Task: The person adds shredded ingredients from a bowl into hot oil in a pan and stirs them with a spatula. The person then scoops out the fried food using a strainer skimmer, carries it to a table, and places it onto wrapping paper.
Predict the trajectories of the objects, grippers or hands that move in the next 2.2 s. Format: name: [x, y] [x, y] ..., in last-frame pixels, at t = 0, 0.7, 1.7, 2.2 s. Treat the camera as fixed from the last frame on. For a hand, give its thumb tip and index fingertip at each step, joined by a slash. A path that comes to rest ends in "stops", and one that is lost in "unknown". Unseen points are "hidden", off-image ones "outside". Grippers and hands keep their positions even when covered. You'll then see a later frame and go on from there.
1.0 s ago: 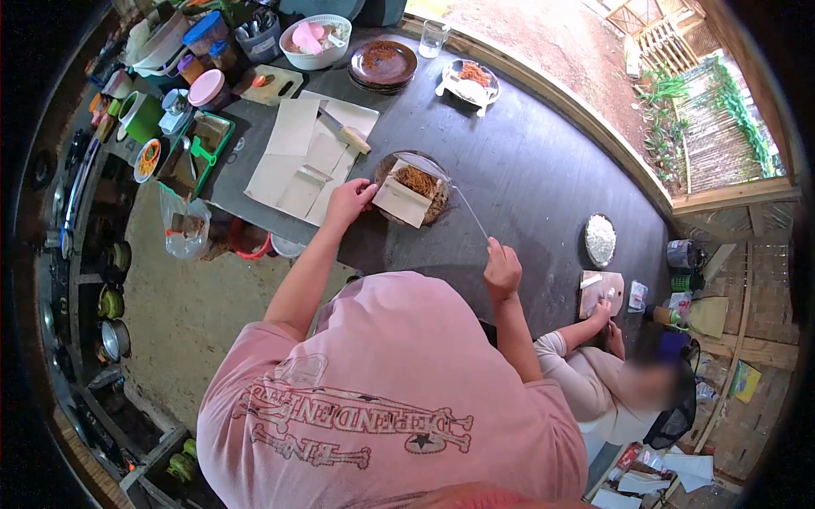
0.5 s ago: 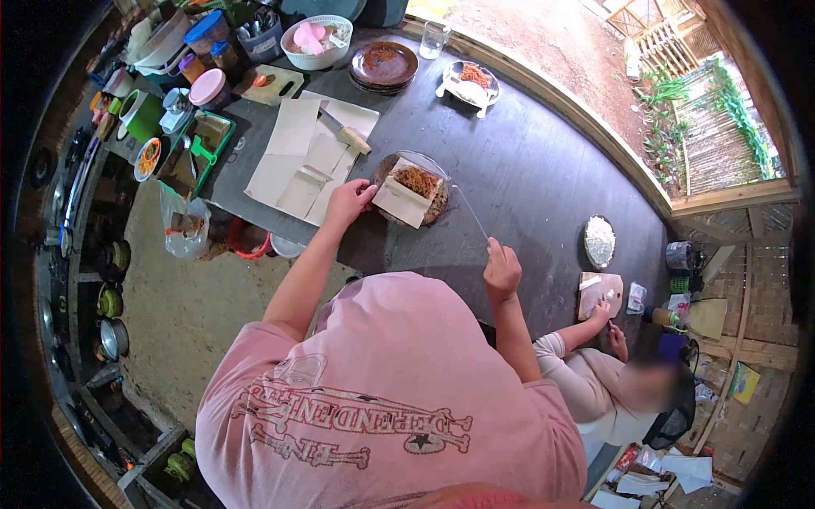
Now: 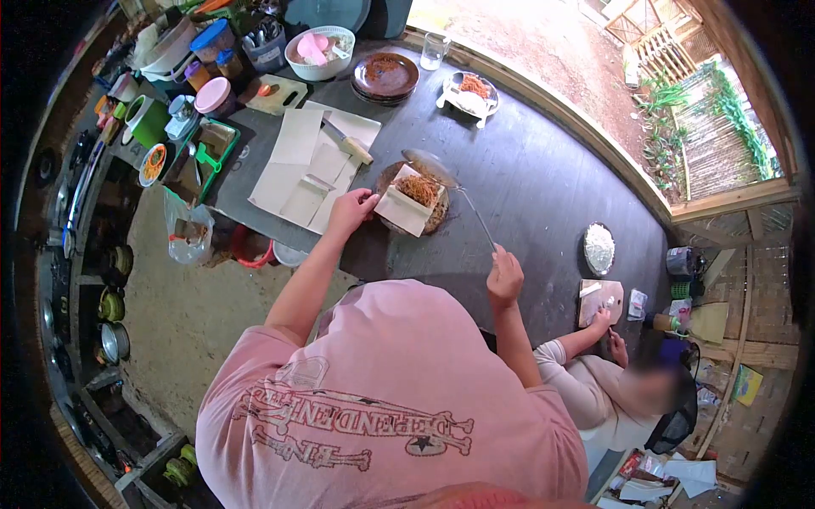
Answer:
wire mesh strainer skimmer: [446, 177] [410, 194] [163, 322] [116, 325]
left hand: [376, 193]/[374, 194] [353, 268]/[348, 259] [191, 382]/[189, 373] [136, 343]/[138, 335]
right hand: [496, 252]/[497, 242] [477, 255]/[469, 262] [210, 326]/[212, 336] [144, 312]/[146, 319]

